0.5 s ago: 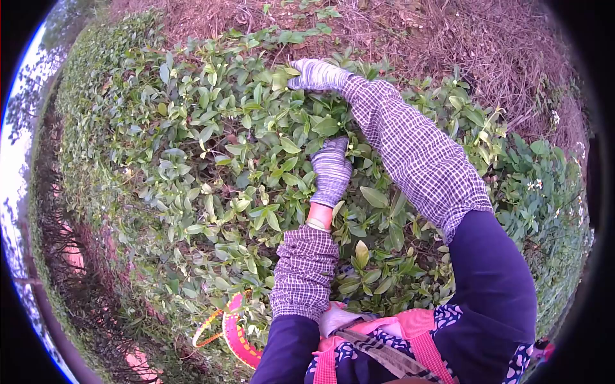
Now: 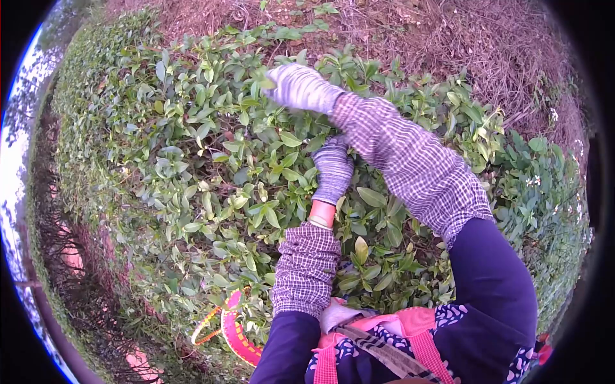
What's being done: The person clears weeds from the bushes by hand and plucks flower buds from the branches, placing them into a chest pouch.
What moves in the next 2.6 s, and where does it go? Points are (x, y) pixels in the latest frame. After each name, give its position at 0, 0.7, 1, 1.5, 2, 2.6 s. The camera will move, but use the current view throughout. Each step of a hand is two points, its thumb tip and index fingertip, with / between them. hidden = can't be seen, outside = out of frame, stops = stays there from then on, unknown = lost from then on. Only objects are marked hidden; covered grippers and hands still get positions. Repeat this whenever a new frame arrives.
bunch of plucked green leaves and buds: (265, 81) (351, 51) (335, 57) (399, 59) (394, 55) (375, 55)
left hand: (345, 154)/(344, 138) (340, 155)/(340, 137) (339, 159)/(340, 138) (333, 162)/(334, 143) stops
right hand: (265, 90)/(272, 83) (343, 58)/(351, 67) (333, 70)/(337, 59) (384, 55)/(380, 53) (380, 64)/(381, 68) (376, 54)/(379, 57)

